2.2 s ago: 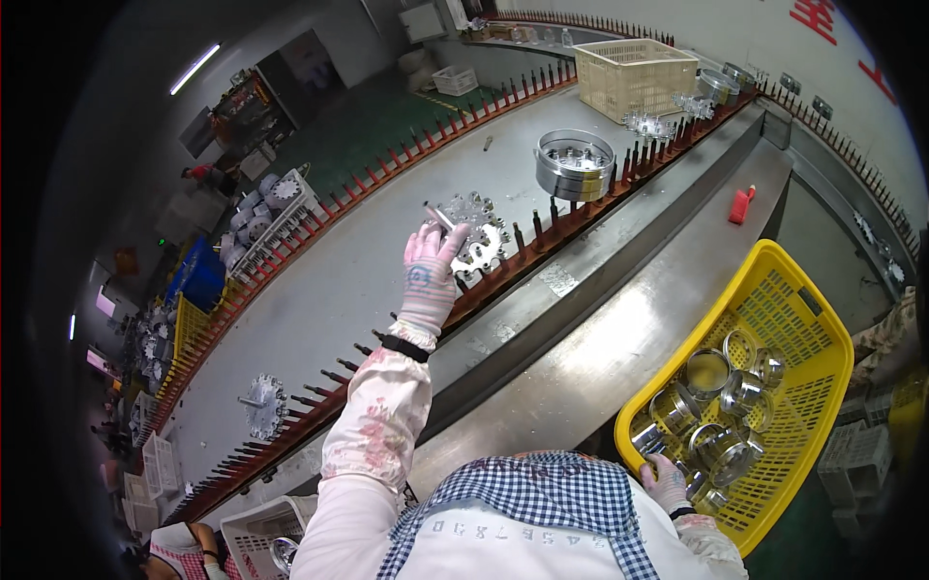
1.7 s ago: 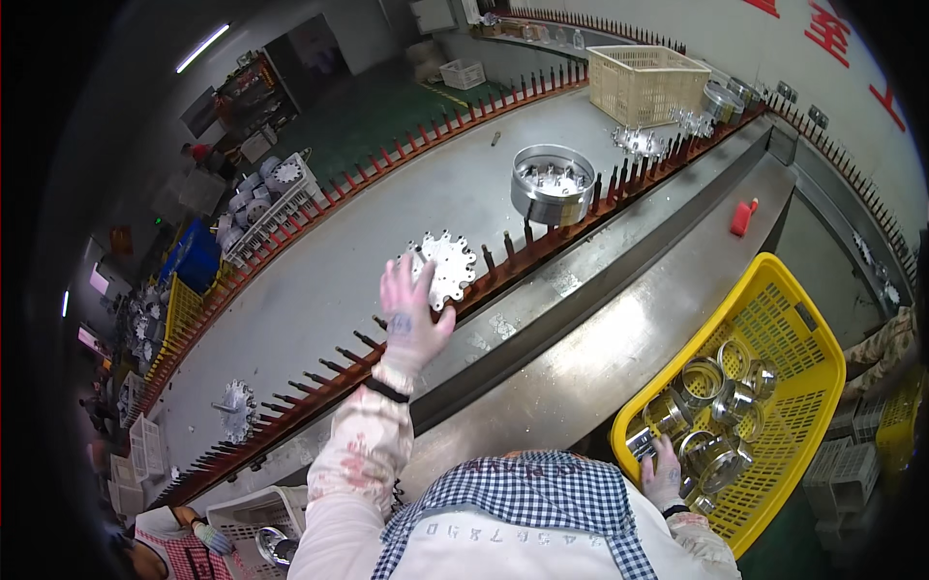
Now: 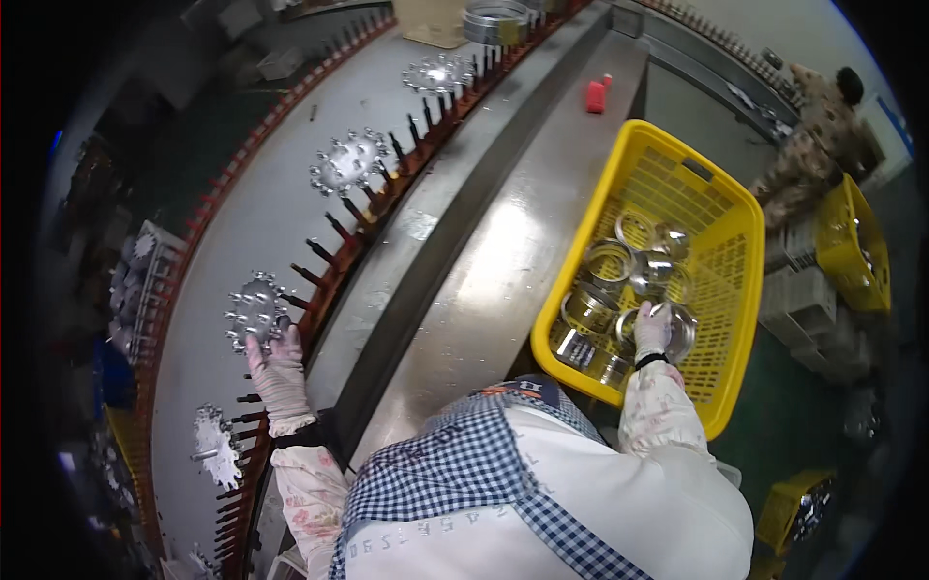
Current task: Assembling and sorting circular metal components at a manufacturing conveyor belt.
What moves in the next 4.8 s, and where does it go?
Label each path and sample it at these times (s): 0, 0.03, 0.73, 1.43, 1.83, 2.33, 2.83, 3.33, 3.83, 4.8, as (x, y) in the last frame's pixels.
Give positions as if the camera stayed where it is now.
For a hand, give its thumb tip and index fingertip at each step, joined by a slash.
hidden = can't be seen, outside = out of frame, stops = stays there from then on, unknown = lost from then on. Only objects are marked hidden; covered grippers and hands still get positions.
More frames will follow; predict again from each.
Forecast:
studded silver disc: (258, 312) (255, 317) (274, 234) (250, 295) (174, 516) stops
shiny metal ring: (495, 23) (495, 23) (495, 23) (495, 23) (495, 23) (411, 30) hidden hidden hidden hidden
shiny metal ring: hidden hidden (493, 12) (493, 12) (493, 12) (493, 12) (493, 12) (354, 142) (371, 131) (324, 107)
studded silver disc: hidden hidden hidden hidden hidden hidden (477, 55) hidden hidden (365, 105)
left hand: (245, 336)/(258, 319) (247, 339)/(260, 322) (264, 286)/(252, 245) (253, 346)/(245, 304) (348, 356)/(343, 366) (381, 333)/(377, 346) (365, 332)/(364, 344) (320, 409)/(319, 420) (352, 370)/(350, 383) (356, 371)/(357, 382)
right hand: (648, 304)/(669, 303) (634, 304)/(653, 300) (542, 319)/(557, 286) (530, 328)/(545, 296) (476, 176)/(490, 128) (404, 15)/(429, 29) (615, 142)/(632, 128) (336, 128)/(371, 119) (352, 133)/(380, 127) (325, 52)/(331, 63)

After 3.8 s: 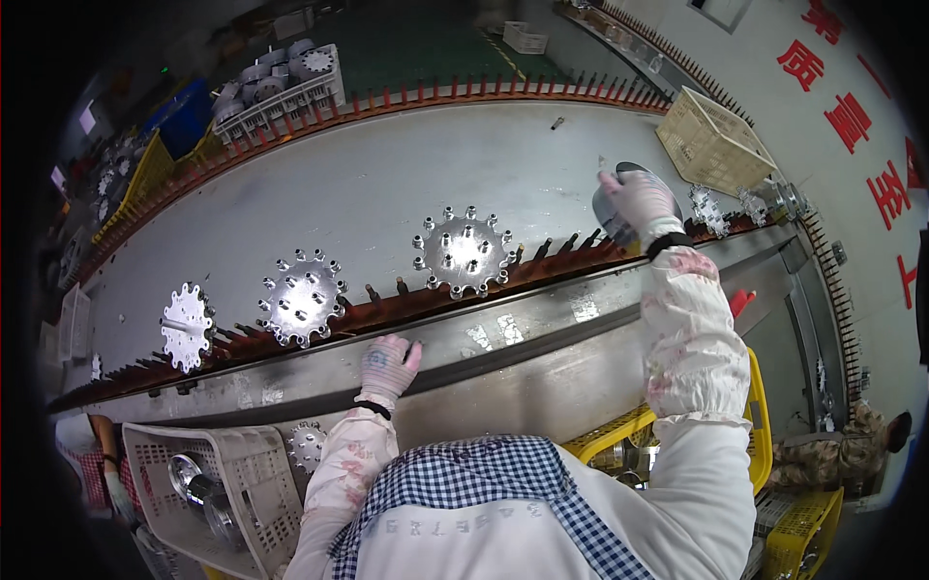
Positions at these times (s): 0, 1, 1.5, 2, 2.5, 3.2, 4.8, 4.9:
shiny metal ring: (627, 206) (625, 155) (566, 324) (536, 356) (527, 402) (531, 383) (571, 400) (569, 404)
studded silver disc: hidden (620, 161) (548, 314) (514, 345) (510, 397) (508, 369) hidden hidden
left hand: (414, 349)/(401, 355) (418, 353)/(406, 358) (515, 321)/(480, 273) (506, 361)/(466, 313) (509, 440)/(461, 357) (504, 414)/(473, 351) (560, 347)/(543, 334) (572, 364)/(554, 352)
right hand: (602, 180)/(620, 194) (673, 119)/(658, 123) (613, 263)/(575, 267) (563, 363)/(558, 301) (543, 420)/(553, 350) (592, 367)/(538, 348) (586, 361)/(568, 374) (578, 363)/(565, 377)

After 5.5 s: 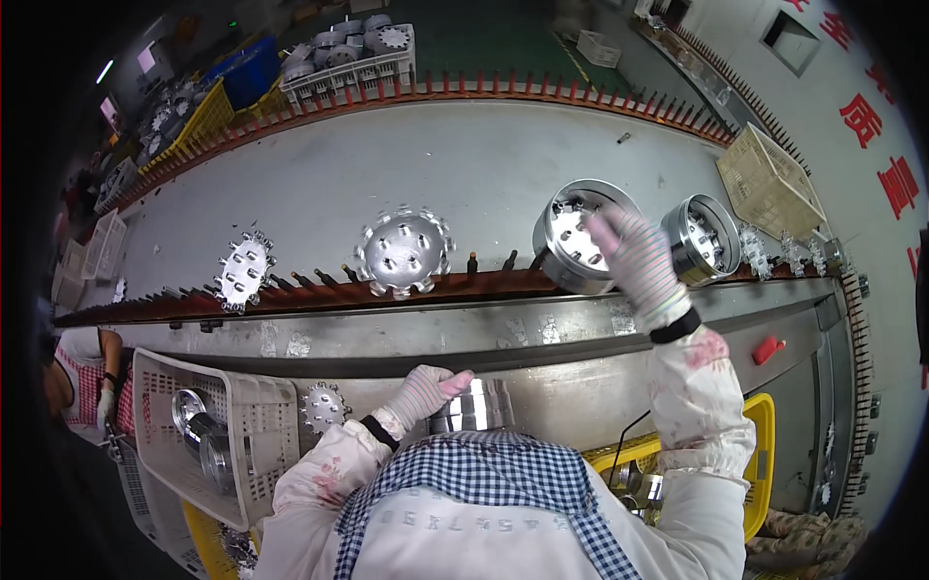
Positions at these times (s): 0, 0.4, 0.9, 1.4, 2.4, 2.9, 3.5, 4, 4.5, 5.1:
shiny metal ring: (470, 407) (475, 409) (476, 402) (459, 406) (510, 365) (519, 371) (485, 377) (398, 394) (288, 504) (330, 454)
studded silver disc: hidden hidden hidden hidden (511, 355) (506, 365) (486, 367) (523, 405) (382, 443) hidden
shiny metal ring: (585, 236) (555, 282) (683, 479) hidden hidden hidden hidden hidden hidden hidden
shiny metal ring: (700, 239) (700, 239) (700, 239) (661, 306) hidden hidden hidden hidden hidden hidden
left hand: (471, 373)/(455, 396) (464, 379)/(453, 394) (482, 374)/(463, 385) (439, 375)/(442, 395) (446, 322)/(475, 337) (458, 323)/(485, 340) (450, 323)/(461, 342) (366, 350)/(378, 371) (268, 482)/(277, 495) (265, 447)/(273, 447)
right hand: (586, 221)/(592, 224) (601, 224)/(581, 203) (689, 289)/(705, 226) (697, 248)/(691, 220) (539, 377)/(553, 339) (554, 365)/(560, 340) (477, 419)/(464, 390) (502, 416)/(510, 401) (345, 458)/(354, 454) (335, 466)/(347, 458)

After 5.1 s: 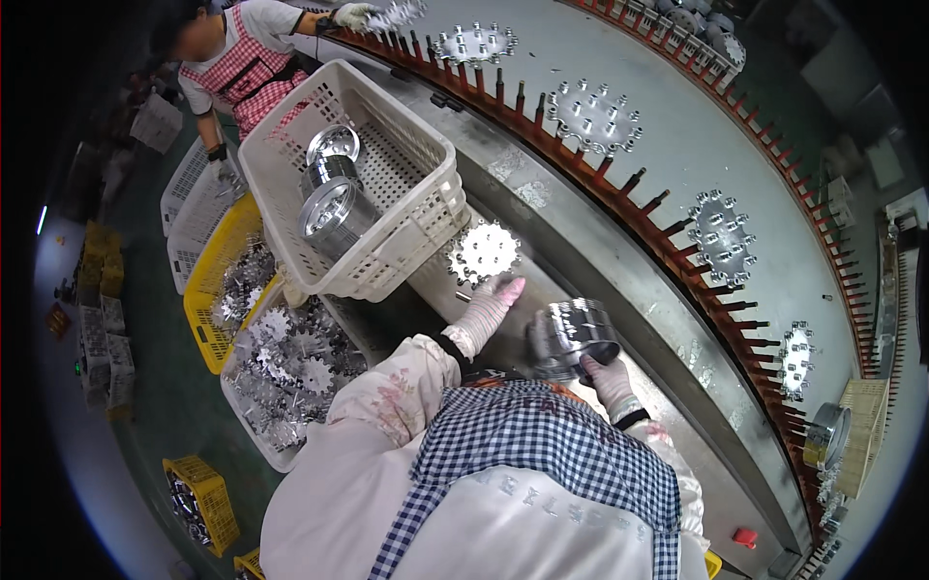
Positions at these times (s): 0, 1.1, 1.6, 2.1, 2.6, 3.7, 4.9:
shiny metal ring: (576, 336) (635, 352) (653, 358) (656, 335) (718, 504) hidden hidden
studded silver disc: hidden (620, 40) (629, 74) stops
small studded silver disc: (483, 254) (577, 48) (551, 41) stops
small metal tube: (463, 296) (463, 296) (485, 292) (648, 57) hidden hidden hidden
shiny metal ring: (827, 434) (827, 434) (827, 434) (827, 434) (827, 434) (754, 170) (747, 255)
left hand: (516, 278)/(503, 278) (570, 65)/(559, 59) (487, 303)/(486, 290) (665, 221)/(663, 148) (715, 243)/(713, 220) (763, 230)/(737, 198) (701, 138)/(686, 145)
right hand: (581, 355)/(585, 352) (632, 380)/(631, 378) (645, 384)/(640, 383) (660, 361)/(648, 363) (691, 497)/(690, 495) (753, 224)/(757, 201) (788, 280)/(799, 261)

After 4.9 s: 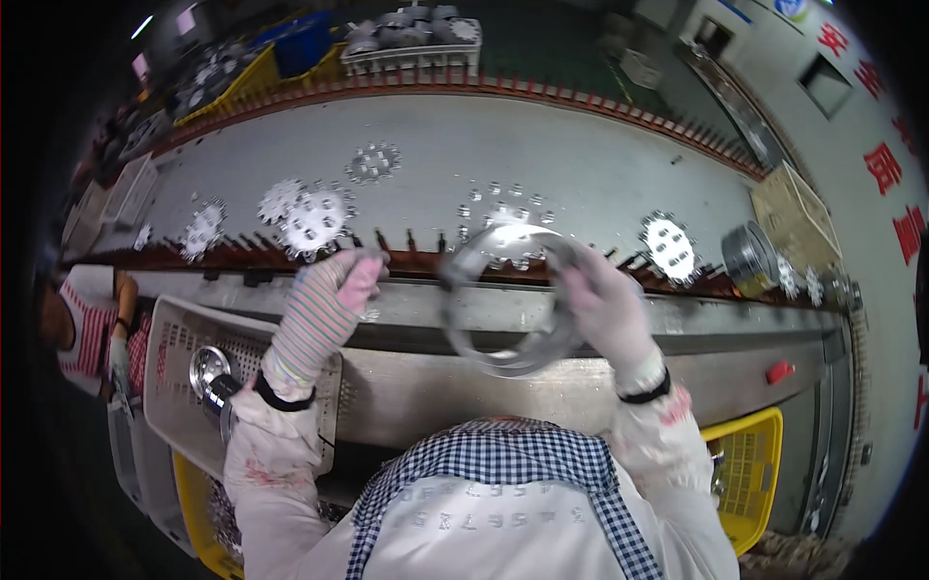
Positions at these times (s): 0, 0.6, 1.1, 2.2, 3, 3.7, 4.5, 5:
shiny metal ring: (749, 255) (749, 255) (731, 240) hidden hidden hidden hidden hidden
studded silver disc: (668, 246) (668, 246) (668, 246) (505, 147) (539, 168) (413, 177) (302, 226) (302, 226)
studded silver disc: (785, 275) (785, 275) (785, 275) (785, 275) (733, 145) (670, 213) (555, 232) (555, 232)
shiny metal ring: hidden (840, 282) (840, 282) (840, 282) (840, 282) (840, 282) (713, 209) (685, 248)
left hand: (372, 259)/(379, 262) (556, 302)/(537, 299) (580, 308)/(560, 314) (514, 184)/(511, 167) (587, 218)/(620, 176) (503, 234)/(529, 180) (550, 281)/(533, 284) (557, 333)/(544, 333)
right hand: (574, 281)/(575, 249) (734, 424)/(757, 415) (697, 229)/(710, 230) (733, 343)/(730, 337) (770, 202)/(770, 178) (750, 243)/(753, 225) (715, 215)/(723, 233) (702, 228)/(678, 201)

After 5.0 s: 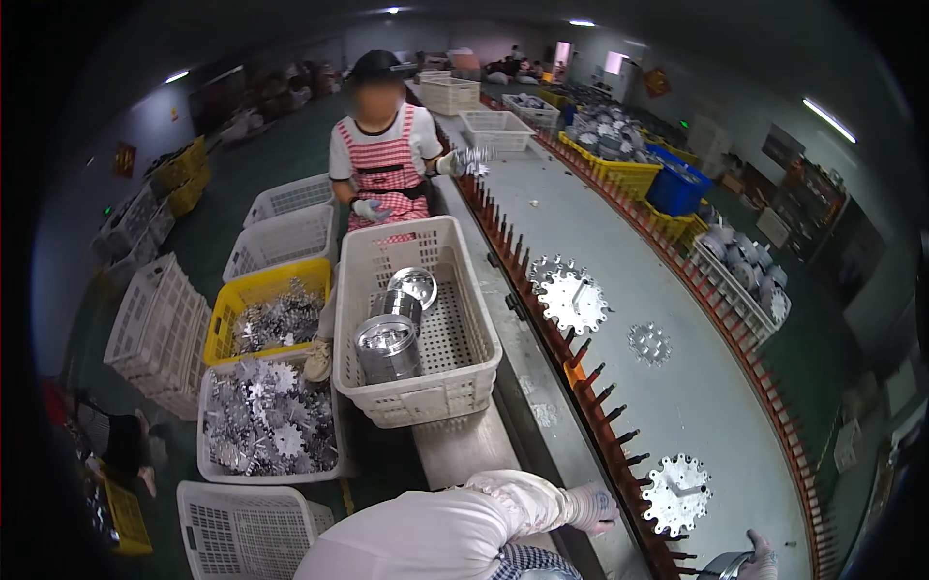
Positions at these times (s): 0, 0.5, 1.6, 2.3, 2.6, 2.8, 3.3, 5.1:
shiny metal ring: (757, 566) (757, 566) (757, 566) (757, 566) (757, 566) (757, 566) (738, 522) outside
left hand: (608, 524)/(602, 516) (611, 534)/(608, 524) (620, 490)/(610, 481) (625, 491)/(616, 487) (645, 490)/(635, 482) (654, 496)/(650, 487) (668, 495)/(659, 486) (652, 496)/(647, 486)
right hand: (752, 558)/(761, 528) (753, 563)/(750, 539) outside/(764, 562) outside outside outside (765, 505)/(766, 493) outside

